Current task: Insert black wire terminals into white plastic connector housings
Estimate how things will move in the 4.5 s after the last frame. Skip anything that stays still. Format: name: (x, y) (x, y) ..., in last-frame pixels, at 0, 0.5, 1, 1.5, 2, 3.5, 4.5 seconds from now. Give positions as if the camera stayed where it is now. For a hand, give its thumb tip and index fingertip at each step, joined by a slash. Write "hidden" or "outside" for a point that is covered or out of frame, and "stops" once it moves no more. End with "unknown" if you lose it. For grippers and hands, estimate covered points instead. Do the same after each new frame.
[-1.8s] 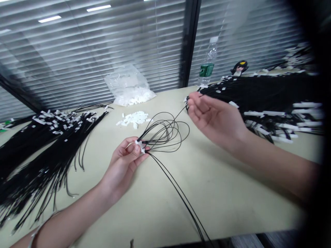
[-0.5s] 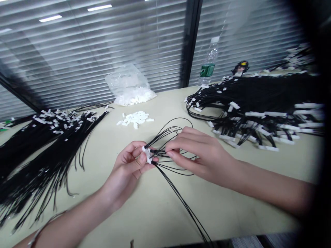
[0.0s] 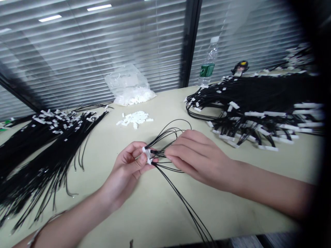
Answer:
black wire harness with white connectors: (161, 149) (161, 151) (162, 153) (162, 154) (162, 153) (157, 141) (158, 142)
left hand: (149, 154)/(148, 148) (149, 155)/(149, 150) (151, 156)/(151, 149) (151, 156)/(150, 152) (151, 157)/(150, 152) (141, 147)/(140, 143) (142, 147)/(141, 143)
right hand: (172, 156)/(170, 158) (170, 160)/(169, 160) (171, 163)/(169, 163) (171, 165)/(169, 165) (170, 165)/(168, 165) (164, 166)/(171, 167) (168, 163)/(175, 170)

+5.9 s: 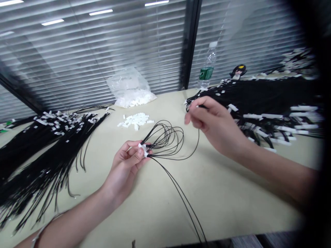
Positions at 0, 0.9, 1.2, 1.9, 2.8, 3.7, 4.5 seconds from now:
black wire harness with white connectors: (160, 143) (163, 148) (163, 148) (164, 152) (162, 150) (160, 140) (161, 141)
left hand: (145, 149)/(143, 145) (150, 153)/(148, 148) (150, 154)/(148, 149) (155, 160)/(153, 153) (150, 152)/(149, 144) (142, 146)/(138, 139) (144, 147)/(140, 139)
right hand: (194, 110)/(194, 110) (175, 150)/(173, 153) (175, 150)/(173, 153) (171, 165)/(168, 165) (169, 153)/(164, 140) (178, 161)/(174, 162) (165, 156)/(168, 164)

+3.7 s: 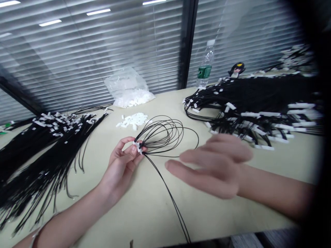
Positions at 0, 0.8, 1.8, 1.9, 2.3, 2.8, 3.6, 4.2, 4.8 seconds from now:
black wire harness with white connectors: (158, 140) (158, 141) (154, 140) (154, 140) (153, 140) (153, 139) (154, 140) (128, 124) (128, 123)
left hand: (139, 146)/(135, 139) (141, 148)/(137, 140) (137, 147)/(133, 142) (136, 147)/(133, 142) (136, 147)/(133, 142) (135, 147)/(132, 141) (136, 146)/(133, 141) (114, 132)/(107, 126) (112, 132)/(106, 125)
right hand: (174, 162)/(169, 163) (162, 156)/(165, 164) (217, 91)/(209, 94) (218, 91)/(210, 93) (213, 93)/(208, 94) (210, 93)/(203, 95) (191, 108)/(183, 100) (193, 105)/(186, 102) (184, 113)/(174, 111)

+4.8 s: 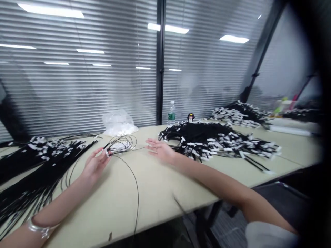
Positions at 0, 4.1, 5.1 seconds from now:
black wire harness with white connectors: (120, 146) (131, 156) (130, 156)
left hand: (108, 152)/(104, 147) (119, 159)/(117, 157) (123, 161)/(122, 158)
right hand: (153, 141)/(149, 140) (167, 165)/(168, 166) (148, 166)/(141, 168)

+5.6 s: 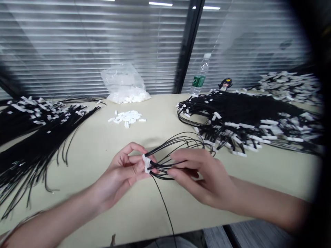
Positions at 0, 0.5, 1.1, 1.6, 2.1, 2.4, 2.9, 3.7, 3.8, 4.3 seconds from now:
black wire harness with white connectors: (167, 157) (168, 157) (168, 158) (168, 158) (167, 158) (166, 157) (165, 158) (157, 148) (154, 143) (147, 134)
left hand: (147, 161)/(144, 153) (150, 163)/(148, 156) (150, 164)/(147, 158) (150, 165)/(147, 160) (150, 164)/(144, 161) (151, 166)/(146, 162) (150, 172)/(145, 167) (143, 152)/(138, 148) (138, 147)/(134, 141) (133, 143)/(129, 135)
right hand: (174, 175)/(169, 169) (170, 174)/(165, 174) (174, 178)/(167, 172) (172, 176)/(168, 171) (172, 175)/(170, 172) (169, 174)/(169, 179) (165, 174)/(168, 184) (170, 173)/(157, 170) (169, 182)/(153, 184) (180, 129)/(170, 132)

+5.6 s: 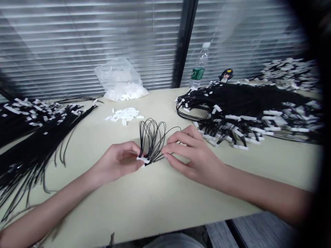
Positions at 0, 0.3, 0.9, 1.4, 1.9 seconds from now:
left hand: (145, 162)/(142, 159) (140, 170)/(141, 166) (141, 170)/(141, 166) (142, 171)/(143, 168) (145, 177)/(143, 178)
right hand: (168, 154)/(165, 156) (167, 159)/(164, 160) (166, 159)/(163, 161) (167, 159)/(163, 160) (170, 165)/(169, 166)

